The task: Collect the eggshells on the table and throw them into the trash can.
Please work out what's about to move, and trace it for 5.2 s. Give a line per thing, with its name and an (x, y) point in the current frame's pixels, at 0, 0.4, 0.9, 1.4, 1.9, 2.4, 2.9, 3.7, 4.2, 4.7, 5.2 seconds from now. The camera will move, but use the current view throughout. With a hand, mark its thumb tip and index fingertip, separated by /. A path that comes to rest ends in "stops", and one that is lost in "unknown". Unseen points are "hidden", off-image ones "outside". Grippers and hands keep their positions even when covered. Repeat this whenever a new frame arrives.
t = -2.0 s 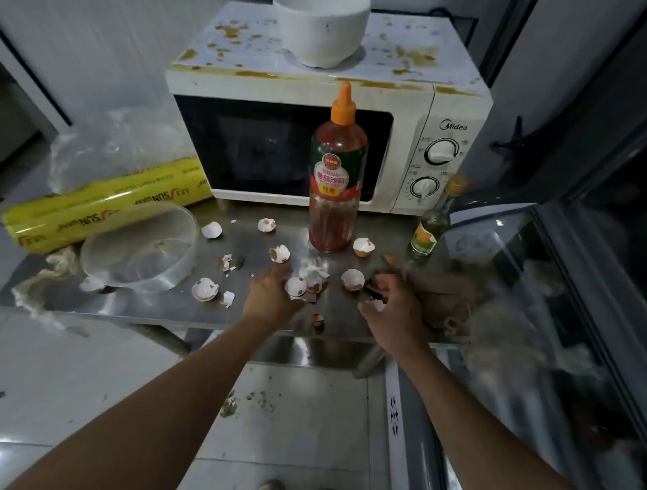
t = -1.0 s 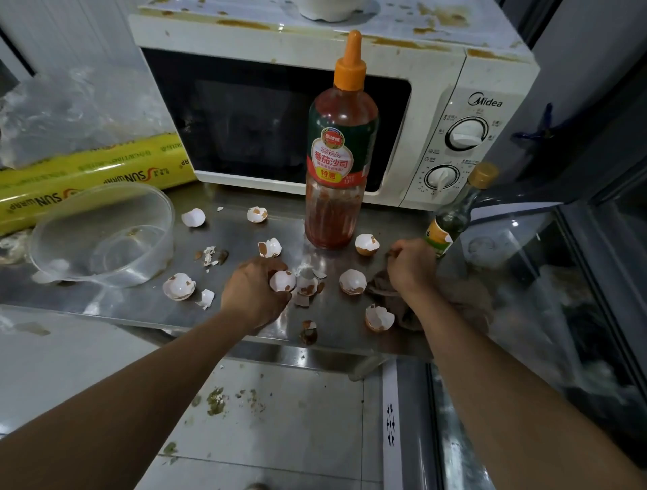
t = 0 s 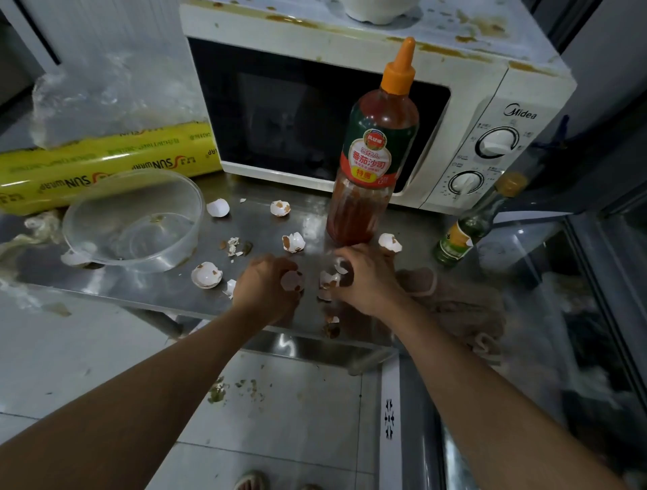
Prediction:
eggshell half with white interior: (292, 281) (293, 277) (324, 277) (295, 277) (289, 284) (285, 302) (301, 366) (322, 349) (322, 348) (321, 349) (295, 350)
broken eggshell fragments: (329, 282) (329, 282) (329, 282) (329, 282) (329, 282) (326, 293) (324, 299) (326, 317) (325, 326) hidden hidden
left hand: (296, 292)/(294, 263) (301, 288)/(296, 263) (330, 289)/(327, 263) (303, 290)/(298, 264) (297, 295)/(294, 269) (294, 313)/(286, 283) (311, 376)/(302, 353) (331, 355)/(316, 343) (333, 354)/(316, 344) (332, 356)/(315, 344) (311, 355)/(296, 345)
right hand: (324, 287)/(332, 251) (345, 286)/(334, 252) (352, 274)/(340, 253) (342, 271)/(337, 270) (341, 279)/(339, 279) (337, 287)/(329, 286) (343, 303)/(314, 293) (352, 327)/(321, 312) (347, 339)/(320, 317) (355, 342)/(322, 325) (348, 331)/(321, 306)

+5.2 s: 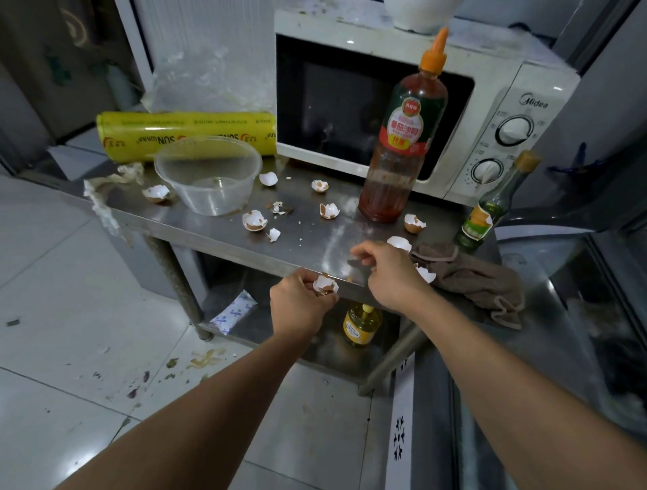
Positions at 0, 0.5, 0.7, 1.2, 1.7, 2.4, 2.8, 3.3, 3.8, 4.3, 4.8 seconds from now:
eggshell half with white interior: (325, 286) (340, 297) (340, 296) (334, 300) (279, 256) (247, 208) (252, 212) (257, 215) (258, 212) (261, 213) (255, 215)
left hand: (338, 293)/(325, 282) (351, 305)/(340, 294) (351, 303)/(337, 292) (347, 309)/(334, 295) (293, 265)/(281, 247) (260, 213)/(248, 198) (263, 218)/(256, 208) (263, 227)/(262, 196) (265, 221)/(260, 205) (275, 220)/(262, 198) (261, 226)/(253, 208)
right hand: (374, 273)/(351, 250) (374, 282)/(346, 273) (369, 286)/(345, 276) (375, 287)/(349, 273) (333, 242)/(310, 227) (302, 214)/(291, 203) (310, 208)/(300, 198) (328, 202)/(317, 195) (305, 203)/(288, 187) (298, 208)/(283, 192) (294, 220)/(285, 203)

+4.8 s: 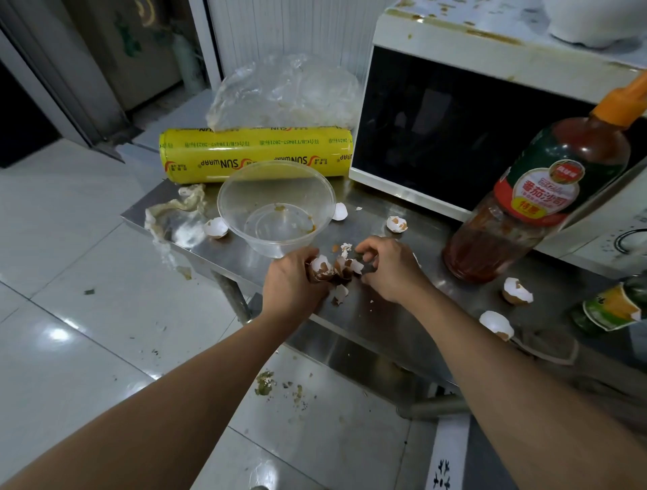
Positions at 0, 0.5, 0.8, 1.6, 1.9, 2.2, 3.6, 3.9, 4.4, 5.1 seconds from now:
eggshell half with white interior: (321, 268) (326, 267) (324, 267) (326, 266) (322, 264) (313, 268) (324, 336) stops
white eggshell shard: (340, 293) (340, 293) (340, 293) (340, 293) (340, 293) (340, 293) (340, 293) (340, 293) (329, 300) (323, 313)
crushed eggshell bits: (347, 253) (347, 253) (347, 253) (347, 253) (347, 253) (342, 257) (335, 286) (334, 285) (332, 296) (328, 307)
left hand: (327, 282)/(320, 257) (333, 277)/(330, 256) (336, 279)/(330, 257) (333, 281)/(322, 246) (331, 279)/(322, 252) (322, 283)/(310, 257) (332, 349)/(323, 325) (331, 347)/(322, 329) stops
right hand: (365, 273)/(356, 251) (350, 279)/(337, 261) (351, 266)/(335, 253) (358, 268)/(330, 250) (381, 256)/(352, 231) (362, 257)/(334, 240) (368, 307)/(348, 290) (369, 295)/(348, 270) (348, 305)/(320, 285) (346, 319)/(323, 294)

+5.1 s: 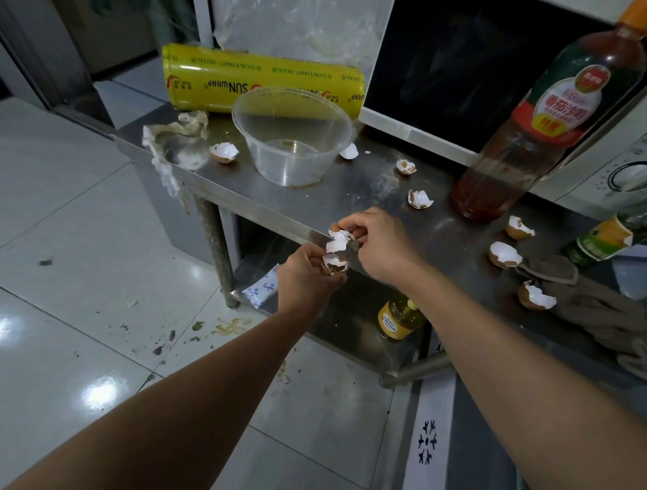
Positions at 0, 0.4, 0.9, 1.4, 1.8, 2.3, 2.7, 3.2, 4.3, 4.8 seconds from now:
eggshell half with white interior: (335, 265) (333, 263) (326, 259) (332, 261) (332, 264) (335, 264) (333, 263) (340, 265) (447, 244) (467, 245)
jagged brown eggshell half: (537, 296) (537, 296) (537, 296) (537, 296) (537, 296) (537, 296) (537, 296) (537, 296) (526, 296) (516, 296)
crushed eggshell bits: (344, 235) (341, 236) (338, 235) (332, 258) hidden hidden hidden hidden hidden hidden
left hand: (345, 274)/(331, 257) (346, 274)/(331, 259) (340, 272)/(327, 256) (345, 273)/(327, 259) (344, 275)/(327, 261) (348, 276)/(330, 261) (346, 277)/(327, 264) (354, 281)/(338, 264) (455, 270)/(443, 235) (474, 268)/(466, 239)
right hand: (363, 246)/(338, 222) (366, 254)/(346, 220) (356, 234)/(331, 211) (364, 251)/(340, 234) (368, 257)/(346, 231) (374, 248)/(358, 215) (367, 255)/(345, 235) (368, 279)/(348, 244) (521, 292)/(549, 277) (525, 288)/(536, 289)

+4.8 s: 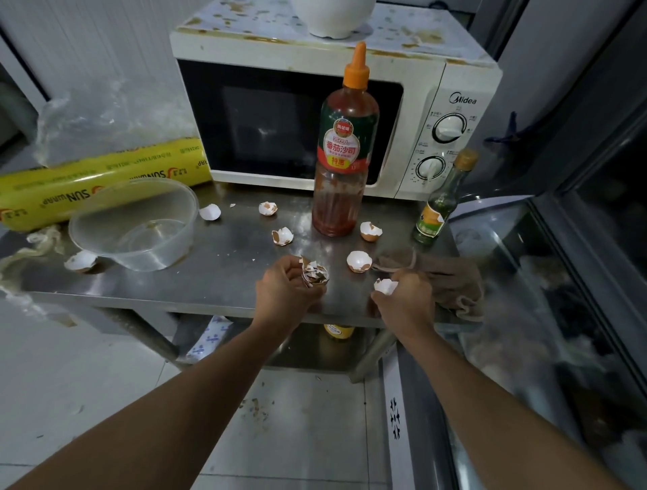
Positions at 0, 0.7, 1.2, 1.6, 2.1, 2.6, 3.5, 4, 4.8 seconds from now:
eggshell half with white interior: (314, 273) (310, 253) (306, 238) (301, 236) (302, 241) (284, 238) (285, 228) (285, 231) (269, 227)
jagged brown eggshell half: (385, 287) (360, 253) (369, 227) (368, 230) (368, 234) (355, 234) (319, 223) (319, 227) (309, 229)
left hand: (325, 289)/(312, 269) (321, 268)/(306, 252) (317, 248)/(302, 232) (313, 247)/(301, 233) (314, 253)/(302, 237) (292, 251)/(279, 236) (294, 238)/(281, 220) (294, 241)/(279, 224) (278, 240)/(263, 223)
right hand: (376, 286)/(387, 282) (353, 258)/(360, 242) (361, 229)/(369, 214) (358, 237)/(367, 219) (359, 244)/(365, 227) (344, 240)/(351, 223) (306, 229)/(314, 213) (309, 235)/(314, 218) (298, 238)/(306, 220)

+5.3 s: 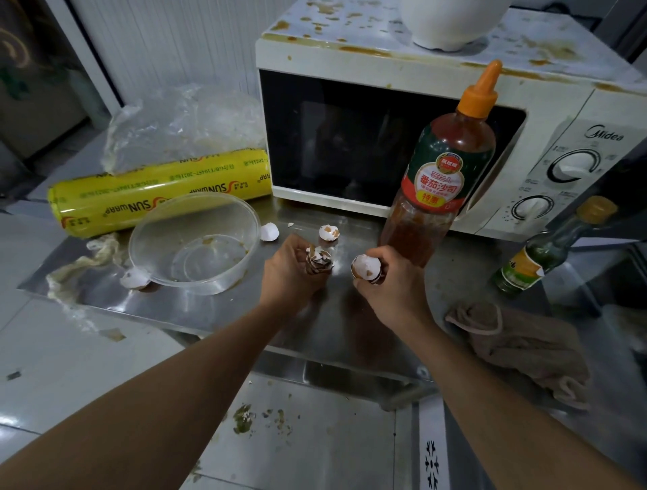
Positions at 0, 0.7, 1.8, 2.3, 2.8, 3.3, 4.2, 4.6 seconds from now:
eggshell half with white interior: (318, 261) (323, 274) (320, 277) (320, 276) (350, 264) (406, 279) hidden hidden
jagged brown eggshell half: (367, 268) (361, 280) (349, 278) (348, 278) (381, 267) (452, 286) hidden hidden
left hand: (331, 270)/(312, 253) (330, 289)/(318, 269) (326, 298)/(318, 266) (327, 296)/(319, 270) (351, 287)/(346, 256) (411, 309)/(402, 268) unknown
right hand: (354, 278)/(364, 255) (352, 295)/(354, 269) (346, 294)/(341, 258) (345, 292)/(340, 259) (379, 286)/(371, 245) (443, 311)/(437, 256) unknown

